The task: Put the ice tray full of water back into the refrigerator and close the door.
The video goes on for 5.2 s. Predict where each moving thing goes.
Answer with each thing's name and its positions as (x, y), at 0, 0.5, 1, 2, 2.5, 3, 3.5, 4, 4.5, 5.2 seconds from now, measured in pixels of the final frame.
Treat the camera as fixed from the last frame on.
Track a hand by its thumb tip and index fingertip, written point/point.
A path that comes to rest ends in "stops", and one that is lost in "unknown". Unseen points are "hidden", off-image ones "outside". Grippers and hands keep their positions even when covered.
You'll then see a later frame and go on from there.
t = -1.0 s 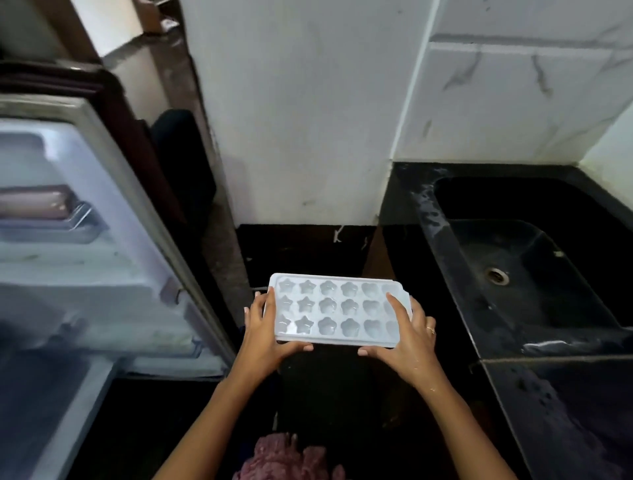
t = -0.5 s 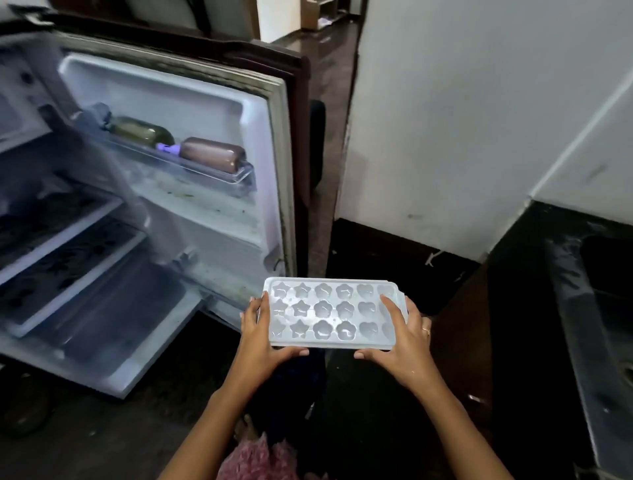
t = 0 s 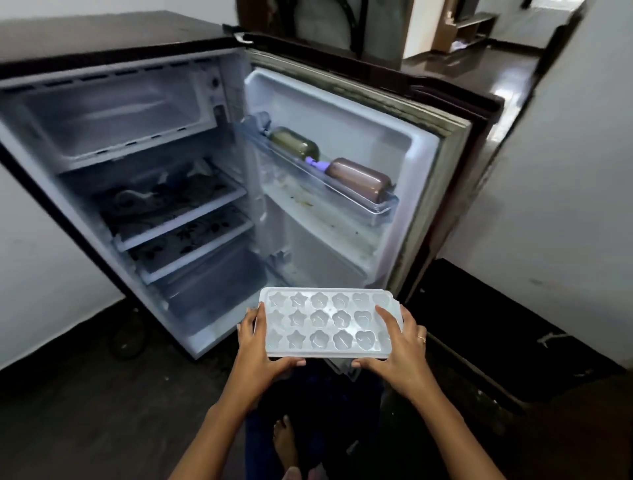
white plastic ice tray: (328, 322) (253, 280) (210, 226) (160, 142) (144, 122) (133, 119) stops
left hand: (309, 360)/(265, 293) (238, 314)/(187, 273) (198, 252)/(150, 223) (150, 165)/(102, 137) (135, 141)/(87, 122) (126, 131)/(89, 126) (120, 139)/(87, 125) (120, 138)/(87, 121) (146, 168)/(119, 147) (207, 197)/(181, 170)
right hand: (348, 363)/(375, 303) (276, 305)/(291, 254) (232, 246)/(247, 201) (186, 157)/(194, 120) (169, 131)/(176, 98) (156, 125)/(164, 100) (156, 126)/(163, 99) (163, 130)/(166, 111) (182, 157)/(186, 134) (234, 183)/(240, 156)

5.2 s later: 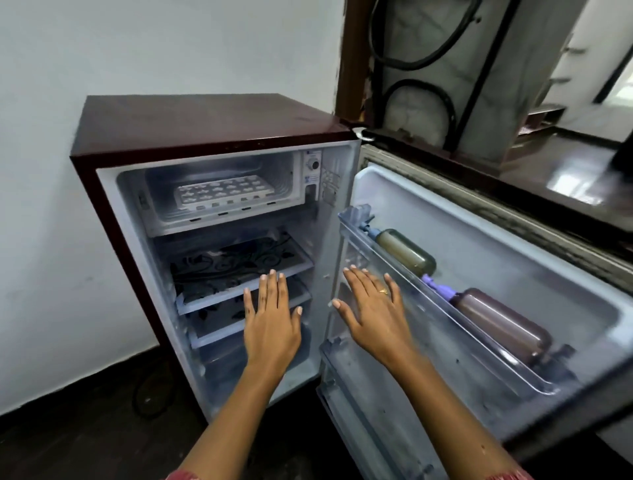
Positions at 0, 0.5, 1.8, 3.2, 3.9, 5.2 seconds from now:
maroon refrigerator door: (465, 302) (465, 302) (485, 374) (312, 332) (269, 272) (261, 274)
left hand: (297, 300)/(276, 266) (410, 312)/(391, 270) (535, 437)/(442, 355) (227, 367)/(149, 349) (150, 301)/(97, 266) (196, 350)/(161, 324)
right hand: (336, 295)/(344, 262) (465, 312)/(464, 276) outside (254, 379)/(229, 314) (169, 294)/(136, 253) (234, 335)/(216, 295)

